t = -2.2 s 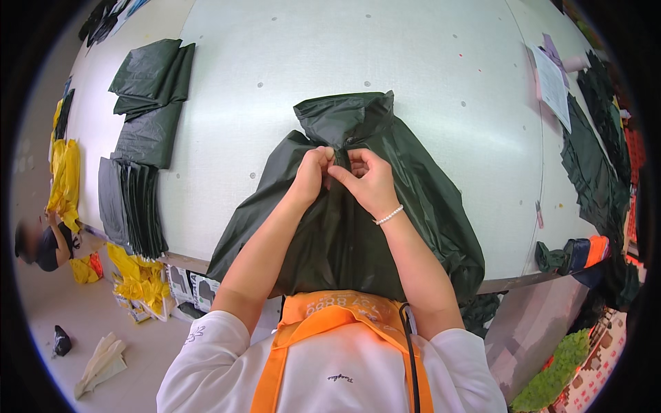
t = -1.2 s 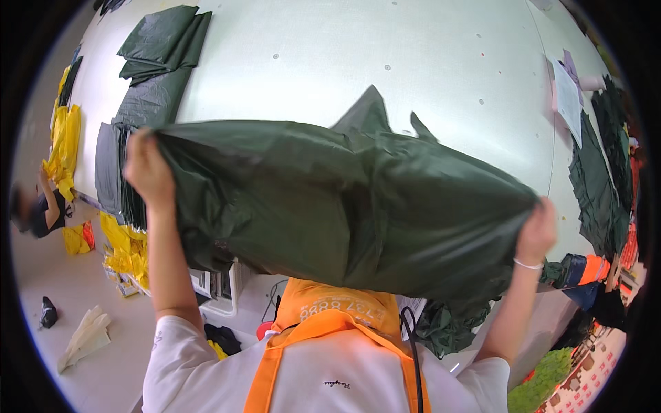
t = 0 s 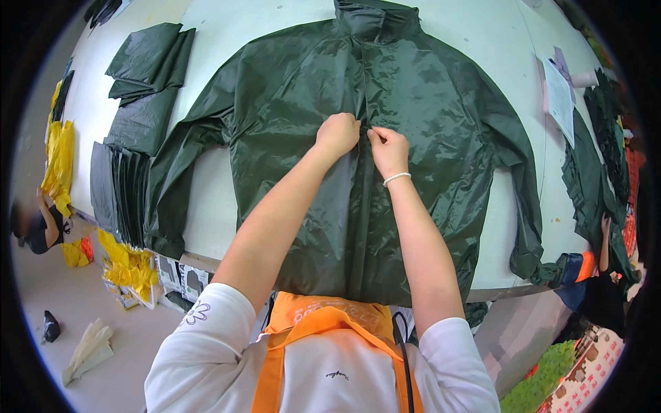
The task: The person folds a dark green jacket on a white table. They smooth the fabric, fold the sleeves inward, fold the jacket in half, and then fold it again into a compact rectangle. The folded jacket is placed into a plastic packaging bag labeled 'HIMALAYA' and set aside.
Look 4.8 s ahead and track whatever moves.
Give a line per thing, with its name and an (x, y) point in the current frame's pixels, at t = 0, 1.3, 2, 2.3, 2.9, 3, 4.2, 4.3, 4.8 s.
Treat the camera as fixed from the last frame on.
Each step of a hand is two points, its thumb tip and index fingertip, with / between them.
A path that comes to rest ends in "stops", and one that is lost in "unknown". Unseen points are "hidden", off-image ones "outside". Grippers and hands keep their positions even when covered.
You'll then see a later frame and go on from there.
dark green rain jacket: (362, 160) (360, 173) (365, 154) (365, 152) (366, 170) (364, 178) (385, 177) (374, 171) (363, 183)
left hand: (363, 122)/(351, 130) (284, 192)/(264, 164) (354, 168)/(346, 170) (353, 158)/(356, 155) (323, 292)/(319, 308) (322, 291)/(328, 293) (330, 292)/(331, 286) (312, 293)/(309, 284) (289, 303)/(278, 310)
right hand: (370, 131)/(374, 126) (415, 201)/(438, 181) (364, 176)/(364, 171) (354, 179)/(363, 173) (357, 197)/(367, 181) (354, 254)/(362, 238) (357, 311)/(352, 301) (416, 270)/(417, 265) (529, 218)/(534, 222)

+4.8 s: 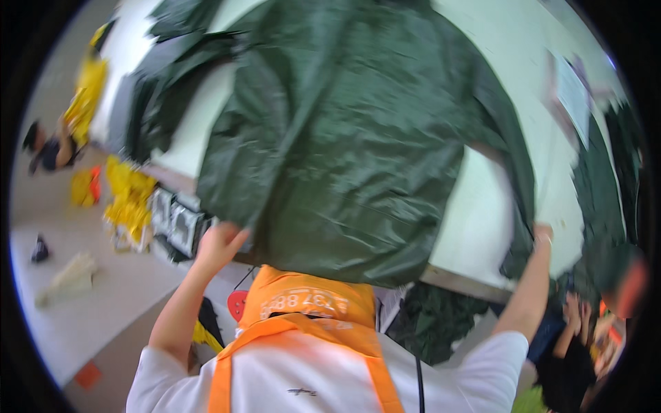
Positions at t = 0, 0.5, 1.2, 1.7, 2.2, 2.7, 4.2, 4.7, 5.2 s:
dark green rain jacket: (346, 134) (341, 128) (326, 91) (347, 101) (339, 97) (326, 88) (339, 106) (345, 126) (355, 128)
small thread snips: (541, 225) (489, 182) (264, 84) (285, 91) (274, 88) (260, 75) (327, 100) (546, 195) (552, 202)
left hand: (246, 237)/(235, 243) (316, 243)/(303, 204) (218, 46)/(224, 56) (248, 53)/(245, 68) (250, 81)/(247, 81) (244, 69)/(241, 67) (266, 163)/(277, 125) (234, 147)/(237, 113) (439, 62)/(412, 61)
right hand: (530, 221)/(536, 228) (418, 84)/(419, 86) (262, 94)/(265, 99) (281, 94)/(277, 106) (269, 91)/(269, 107) (262, 81)/(273, 79) (327, 109)/(331, 113) (543, 196)/(548, 200) (470, 142)/(469, 123)

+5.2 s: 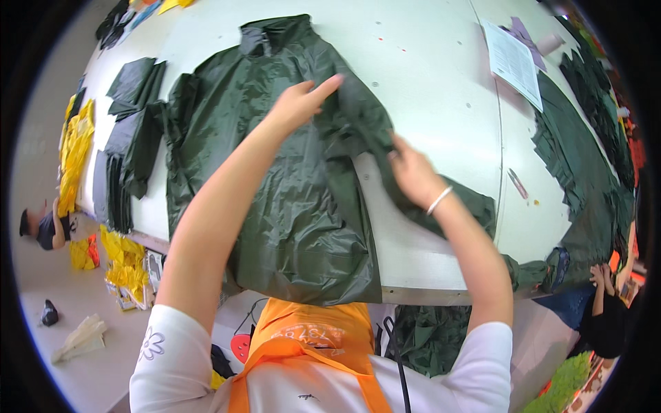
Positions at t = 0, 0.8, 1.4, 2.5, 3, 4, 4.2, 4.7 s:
dark green rain jacket: (284, 170) (206, 362) (287, 404) (272, 156) (260, 148) (254, 170) (247, 171) (277, 181)
left hand: (333, 86)/(318, 92) outside (123, 395)/(124, 375) (171, 174)/(157, 159) (179, 135)/(163, 126) (166, 242)/(170, 245) (150, 237)/(158, 238) (174, 270)/(181, 272)
right hand: (392, 155)/(391, 136) (272, 284)/(270, 267) unknown

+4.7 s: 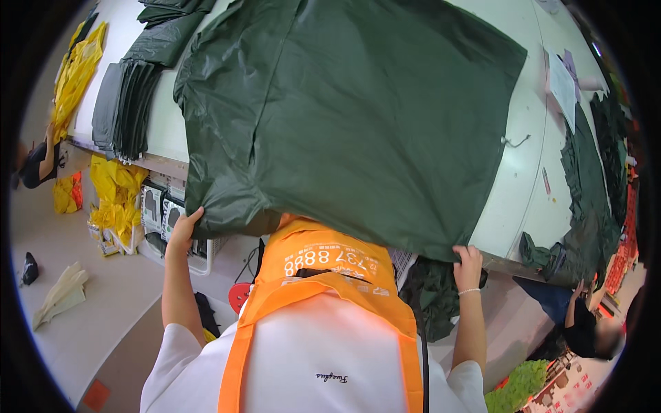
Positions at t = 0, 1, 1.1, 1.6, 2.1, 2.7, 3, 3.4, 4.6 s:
dark green rain jacket: (351, 119) (343, 103) (346, 106) (332, 104) (344, 98) (372, 95) (367, 89) (355, 89) (328, 136)
left hand: (199, 207)/(204, 211) (196, 128)/(191, 134) (197, 132)/(192, 137) (200, 127)/(195, 131) (194, 130)/(191, 127) unknown
right hand: (458, 262)/(459, 251) (499, 187)/(506, 190) (486, 169)/(500, 170) (264, 189)/(268, 174) (484, 116)/(500, 109) (512, 179)/(509, 181) (445, 139)/(455, 118) (477, 63)/(477, 39) (452, 198)/(456, 184)

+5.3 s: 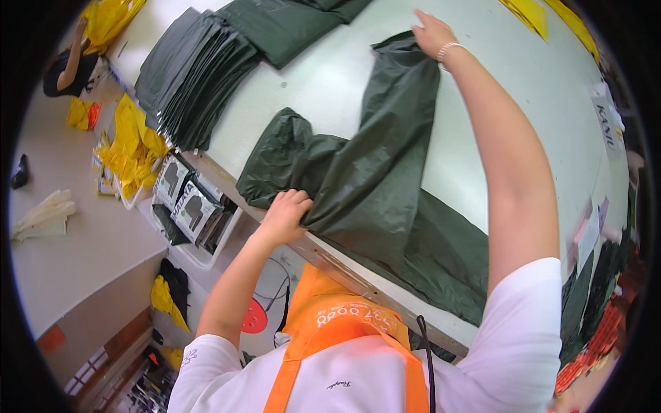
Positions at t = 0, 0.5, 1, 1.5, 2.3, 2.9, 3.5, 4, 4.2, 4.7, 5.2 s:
dark green rain jacket: (382, 212) (390, 213) (386, 206) (411, 244) (436, 246) (459, 252) (442, 243) (456, 260) (438, 244) (413, 236) (408, 224)
left hand: (303, 227)/(309, 210) (304, 224)/(309, 205) (307, 224)/(309, 206) (305, 193)/(312, 182) (328, 129)/(343, 110) (373, 166)/(372, 132) (455, 278)/(482, 247) (474, 293)/(491, 273) (466, 230)/(465, 237) (434, 224)/(436, 232) (428, 213)/(432, 221)
right hand: (412, 30)/(418, 18) (545, 175)/(541, 172) (475, 97)/(477, 97) (555, 372)/(558, 362) (539, 303)/(535, 305) (528, 291)/(532, 284) (493, 294)/(512, 297) (510, 307)/(528, 288) (464, 275)/(489, 253) (465, 258)/(481, 245) (480, 229)/(496, 219)

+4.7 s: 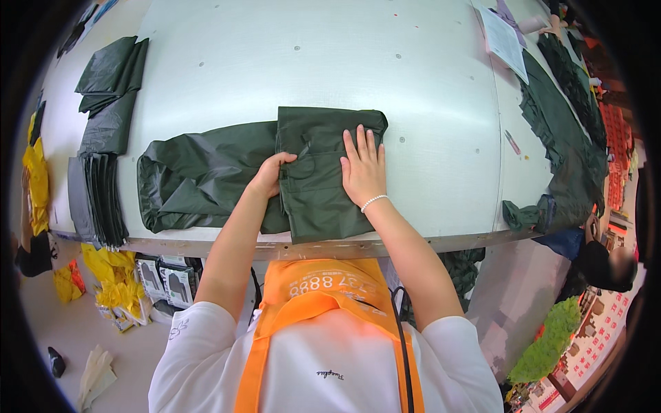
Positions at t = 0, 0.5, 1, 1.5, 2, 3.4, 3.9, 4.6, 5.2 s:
dark green rain jacket: (289, 178) (283, 172) (276, 174) (225, 170) (225, 170) (225, 170) (225, 170) (225, 170) (190, 186)
folded dark green rain pants: (108, 126) (108, 126) (108, 126) (108, 126) (108, 126) (281, 194) (273, 160) (257, 170) (264, 172)
left hand: (291, 153)/(304, 158) (280, 150)/(293, 153) (272, 153)/(284, 152) (286, 185)/(267, 130) (286, 187)/(275, 144) (210, 168)/(189, 144) (184, 181)/(160, 171) (200, 188)/(174, 179) (134, 213)/(131, 207)
right hand: (345, 157)/(349, 133) (344, 121)/(356, 100) unknown

